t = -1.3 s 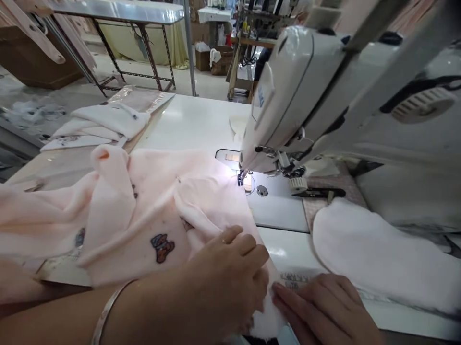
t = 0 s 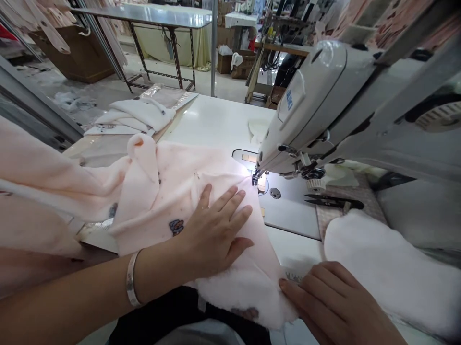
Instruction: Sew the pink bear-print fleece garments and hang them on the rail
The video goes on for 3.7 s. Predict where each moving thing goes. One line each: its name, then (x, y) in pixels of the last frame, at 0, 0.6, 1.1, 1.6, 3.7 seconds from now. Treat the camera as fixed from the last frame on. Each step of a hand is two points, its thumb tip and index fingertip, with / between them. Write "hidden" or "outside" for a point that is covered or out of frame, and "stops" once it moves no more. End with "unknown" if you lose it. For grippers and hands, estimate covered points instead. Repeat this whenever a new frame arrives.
pink bear-print fleece garment: (184, 211) (195, 181) (202, 158) (173, 211) (121, 259)
left hand: (252, 241)/(250, 211) (247, 179)/(254, 163) (246, 154)/(251, 142) (244, 174)/(236, 172) (165, 209)/(171, 150)
right hand: (301, 297)/(284, 289) (264, 214)/(256, 213) (264, 204)/(255, 197) (261, 263)/(265, 237) unknown

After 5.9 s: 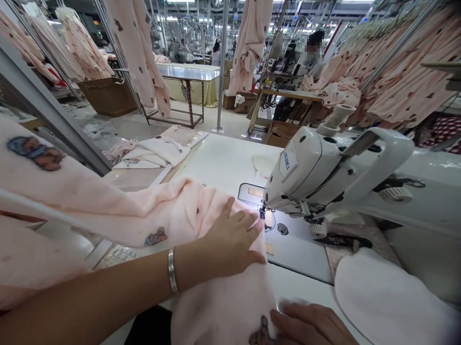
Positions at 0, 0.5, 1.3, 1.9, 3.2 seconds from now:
pink bear-print fleece garment: (194, 230) (206, 224) (208, 229) (209, 223) (189, 231)
left hand: (267, 259)/(263, 227) (266, 244)/(260, 231) (258, 319)/(266, 312) (270, 342)/(273, 293) (251, 315)/(248, 311)

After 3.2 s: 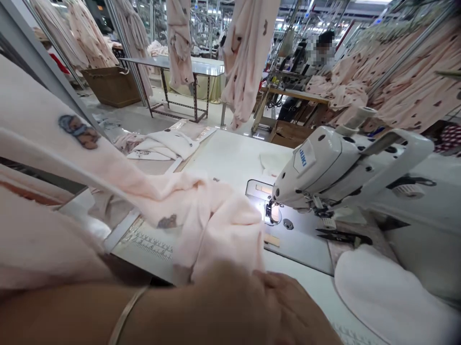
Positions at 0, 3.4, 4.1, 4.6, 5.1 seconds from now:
pink bear-print fleece garment: (202, 220) (195, 261) (194, 231) (211, 225) (209, 226)
left hand: (260, 297)/(257, 294) (253, 221)/(256, 217) (265, 264)/(263, 234) (271, 243)/(267, 222) (259, 241)/(264, 246)
right hand: (266, 318)/(256, 309) (266, 296)/(255, 279) (276, 228)/(270, 226) unknown

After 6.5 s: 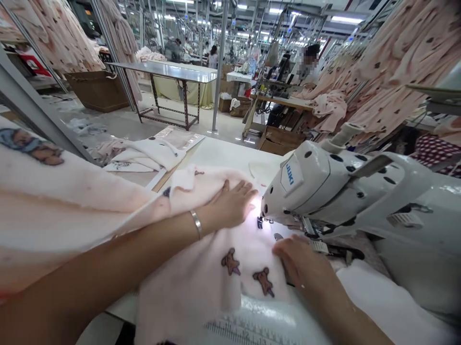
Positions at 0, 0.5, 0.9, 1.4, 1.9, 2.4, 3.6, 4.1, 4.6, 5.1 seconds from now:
pink bear-print fleece garment: (205, 244) (215, 201) (216, 202) (216, 206) (216, 208) (218, 199) (220, 188) (222, 188) (221, 183) (190, 224)
left hand: (253, 203)/(257, 193) (236, 265)/(247, 262) (247, 256)/(238, 260) (244, 263)/(240, 271) (254, 272)/(243, 269) (254, 246)/(257, 232) (254, 237)/(252, 242) (255, 240)/(251, 246) (246, 210)/(250, 216) (248, 242)/(248, 239)
right hand: (280, 250)/(277, 253) (247, 291)/(245, 259) (250, 289)/(242, 271) (259, 279)/(260, 285) (258, 278)/(254, 280) (262, 265)/(259, 264) (267, 253)/(262, 254) (283, 236)/(274, 235) (285, 234)/(274, 231) (258, 276)/(254, 270)

